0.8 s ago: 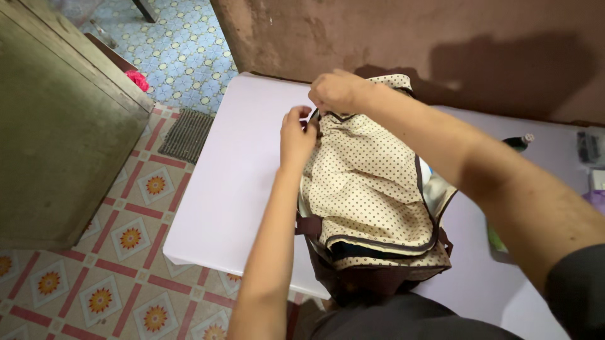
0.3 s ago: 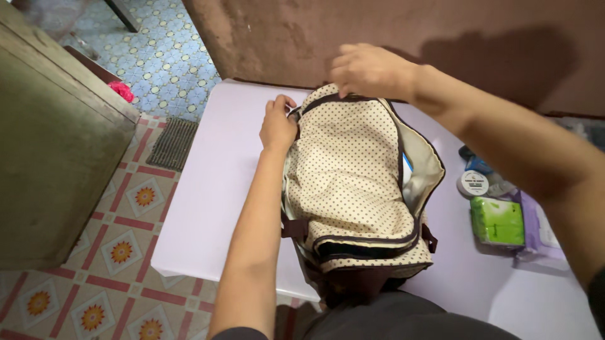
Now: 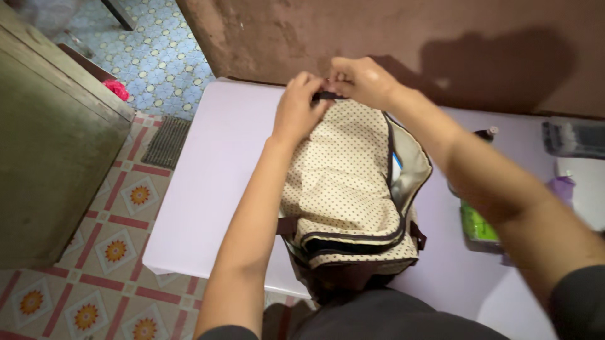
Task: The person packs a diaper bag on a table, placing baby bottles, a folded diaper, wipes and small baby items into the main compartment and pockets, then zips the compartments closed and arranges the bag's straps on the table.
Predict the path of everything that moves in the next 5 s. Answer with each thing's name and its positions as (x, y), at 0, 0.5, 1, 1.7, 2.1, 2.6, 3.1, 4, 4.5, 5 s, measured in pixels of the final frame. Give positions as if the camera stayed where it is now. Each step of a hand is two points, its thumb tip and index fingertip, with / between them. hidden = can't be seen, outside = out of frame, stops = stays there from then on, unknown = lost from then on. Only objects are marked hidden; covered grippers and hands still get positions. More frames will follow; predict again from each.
cream polka-dot diaper bag with brown straps: (348, 189) (354, 186) (361, 191) (362, 193) (368, 193) (378, 192) (370, 195) (355, 193) (352, 193) (349, 185)
left hand: (326, 101)/(323, 91) (332, 97)/(327, 89) (363, 109)/(368, 87) (393, 112)/(391, 111) (393, 106)/(392, 108) (444, 243)/(443, 227) (434, 249)/(434, 243) (311, 264)/(303, 261) (287, 237)/(273, 228) (274, 177)/(276, 179)
right hand: (335, 87)/(337, 80) (377, 92)/(383, 87) (412, 139)/(414, 135) (437, 169)/(428, 167) (449, 236)/(443, 231) (447, 225)/(446, 223) (432, 237)/(423, 221) (432, 227)/(428, 221) (432, 228)/(428, 220) (402, 281)/(435, 212)

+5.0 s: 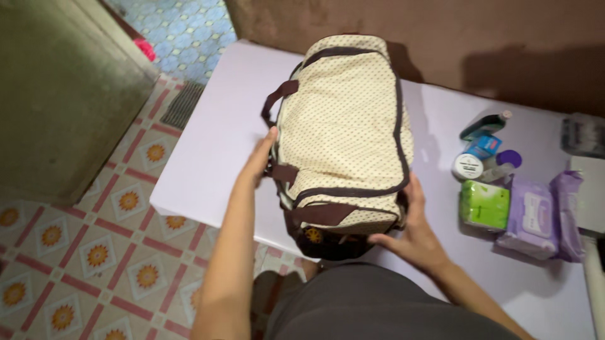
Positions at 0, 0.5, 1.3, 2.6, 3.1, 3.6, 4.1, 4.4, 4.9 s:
cream polka-dot diaper bag with brown straps: (340, 144) (343, 139) (341, 141) (342, 149) (344, 155) (336, 152) (330, 157) (325, 152) (326, 152)
left hand: (272, 128)/(276, 136) (277, 142)/(271, 140) (334, 177)/(330, 170) (338, 195)/(345, 168) (335, 176)/(342, 160) (346, 252)/(338, 221) (242, 185)/(248, 185) (301, 130)/(289, 110) (281, 157)/(275, 133)
right hand: (373, 234)/(414, 173) (393, 189)/(410, 149) (439, 97)/(439, 87) (343, 218)/(346, 214) (348, 251)/(342, 240) (373, 223)/(370, 200) (420, 86)/(426, 78) (376, 108)/(380, 92) (475, 64)/(481, 60)

